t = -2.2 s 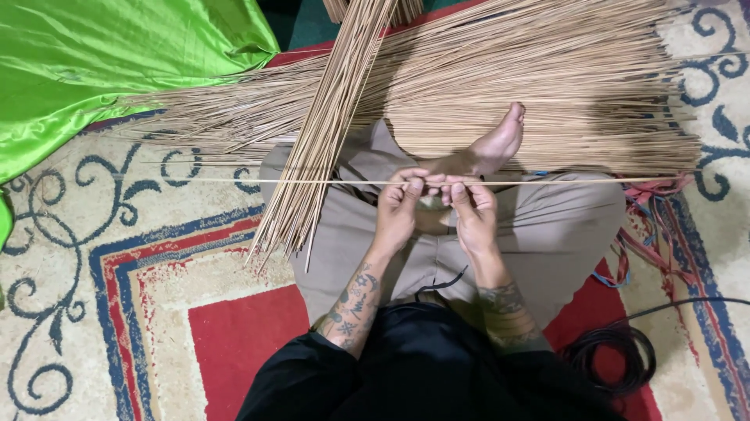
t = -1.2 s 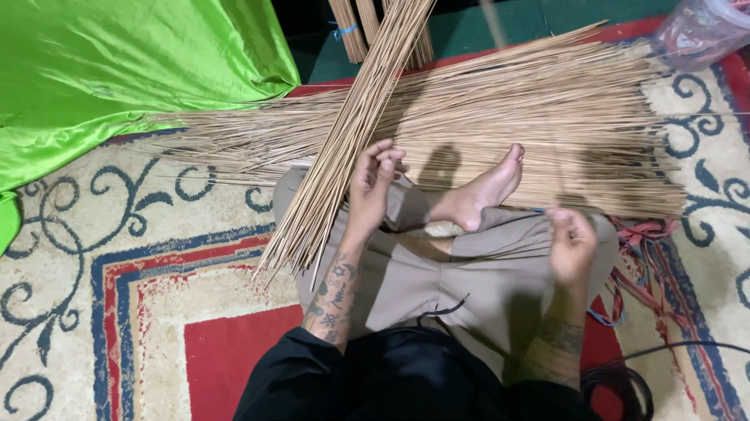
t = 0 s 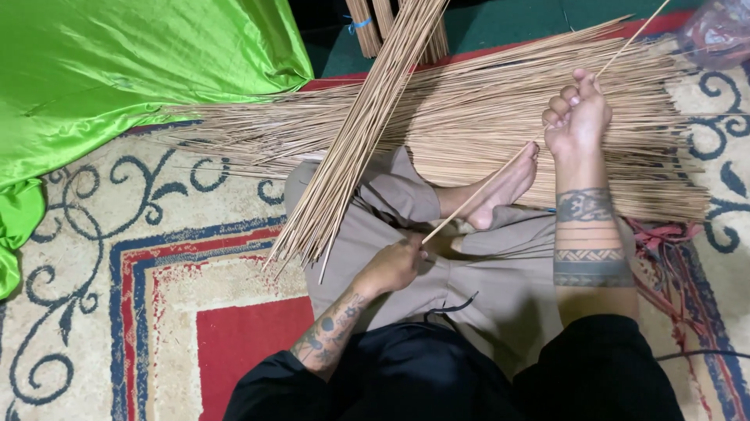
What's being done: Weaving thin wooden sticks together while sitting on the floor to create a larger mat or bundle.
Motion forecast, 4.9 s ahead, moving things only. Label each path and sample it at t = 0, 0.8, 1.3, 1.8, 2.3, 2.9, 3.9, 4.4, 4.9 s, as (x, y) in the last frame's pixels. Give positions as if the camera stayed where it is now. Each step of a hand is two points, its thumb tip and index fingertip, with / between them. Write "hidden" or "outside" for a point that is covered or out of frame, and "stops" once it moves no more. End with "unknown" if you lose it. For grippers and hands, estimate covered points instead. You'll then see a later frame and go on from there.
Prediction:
thin wooden stick: hidden hidden hidden hidden hidden (566, 129) (497, 179) (540, 213) (516, 198)
left hand: (416, 262)/(419, 256) (325, 177)/(326, 173) (368, 197)/(370, 188) (427, 181)/(428, 164) (424, 182)/(421, 157) (429, 178)/(414, 158) (458, 175)/(467, 168) (471, 187)/(479, 183) (360, 169)/(363, 161)
right hand: (598, 75)/(582, 72) (463, 180)/(460, 169) (468, 172)/(463, 173) (468, 165)/(501, 152) (477, 159)/(475, 153) (547, 131)/(552, 117) (500, 224)/(517, 216) (657, 252)/(644, 245) (550, 200)/(544, 194)

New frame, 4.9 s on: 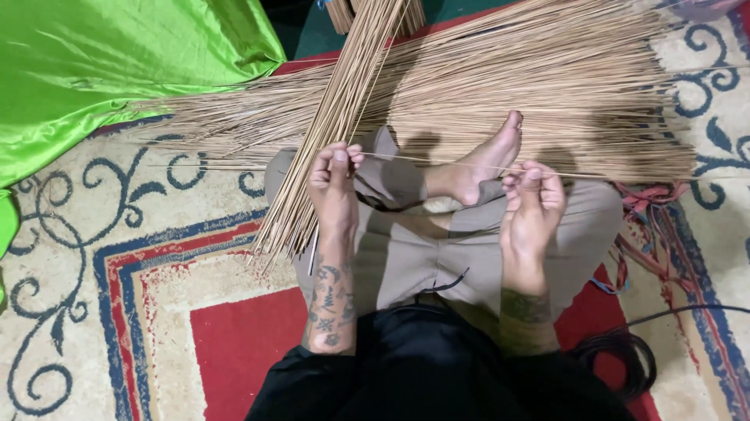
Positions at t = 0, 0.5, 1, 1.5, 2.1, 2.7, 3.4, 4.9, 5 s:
thin wooden stick: (504, 168) (466, 182) (452, 185) (453, 186) (398, 174) (406, 183) (311, 137) (548, 94) (505, 103)
left hand: (341, 150)/(344, 142) (427, 172)/(436, 172) (435, 178)/(434, 174) (403, 187)/(398, 158) (352, 165)/(355, 164) (416, 183)/(424, 176) (375, 151)/(383, 153) (429, 256)/(430, 250) (430, 220)/(438, 210)
right hand: (539, 168)/(532, 162) (467, 177)/(452, 175) (474, 179)/(459, 177) (472, 181)/(458, 182) (526, 176)/(514, 173) (492, 181)/(481, 180) (575, 190)/(603, 183) (540, 100)/(529, 103) (505, 106)/(494, 105)

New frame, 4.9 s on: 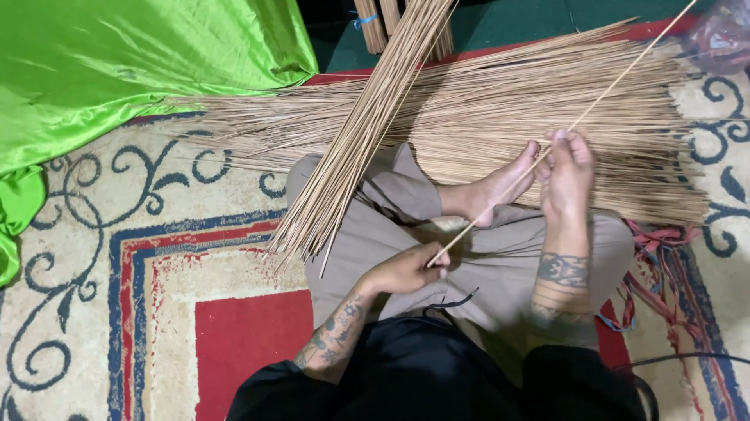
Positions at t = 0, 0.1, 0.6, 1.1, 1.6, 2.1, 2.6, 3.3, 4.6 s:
thin wooden stick: (572, 127) (529, 132) hidden hidden hidden hidden hidden hidden hidden
thin wooden stick: hidden hidden hidden hidden hidden (504, 178) (541, 215) (559, 255) (502, 210)
left hand: (443, 272)/(444, 266) (446, 237)/(455, 228) (342, 156)/(338, 148) (442, 214)/(442, 204) (428, 203)/(430, 195) (421, 182)/(416, 181) (449, 181)/(457, 185) (475, 198)/(485, 198) (425, 200)/(425, 182)
right hand: (563, 133)/(552, 135) (529, 135)/(518, 133) (464, 182)/(465, 174) (461, 174)/(457, 173) (492, 143)/(485, 136) (506, 184)/(501, 177) (548, 247)/(553, 246) (696, 328)/(657, 305) (503, 205)/(492, 203)

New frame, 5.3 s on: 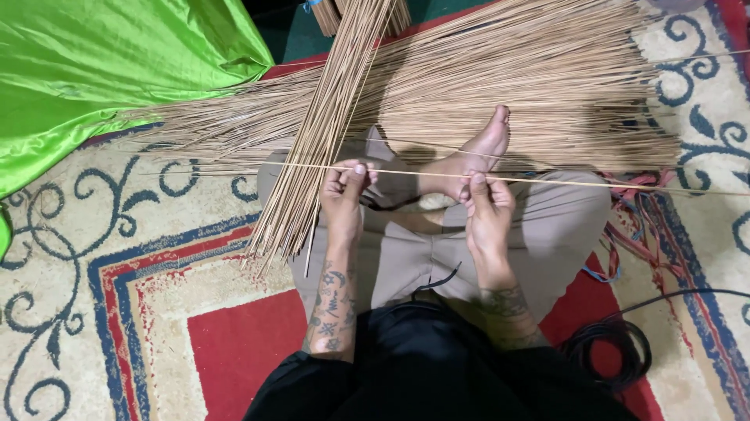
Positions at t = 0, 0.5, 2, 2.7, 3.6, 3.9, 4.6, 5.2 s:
thin wooden stick: (469, 177) (385, 172) (383, 104) (686, 170) (396, 73) (510, 76) hidden hidden
thin wooden stick: (516, 160) (516, 160) (516, 160) (516, 160) (516, 160) (514, 158) (510, 155) (556, 164)
left hand: (359, 168)/(358, 162) (329, 165)/(327, 160) (416, 118)/(419, 113) (424, 122)/(424, 110) (398, 140)/(409, 138) (435, 195)/(442, 191) (307, 153)/(309, 150) (354, 166)/(346, 153)
right hand: (479, 174)/(474, 172) (526, 170)/(519, 165) (636, 219)/(639, 207) (686, 257)/(681, 259) (414, 219)/(400, 222) (493, 87)/(465, 87) (449, 150)/(447, 146) (571, 176)/(571, 162)

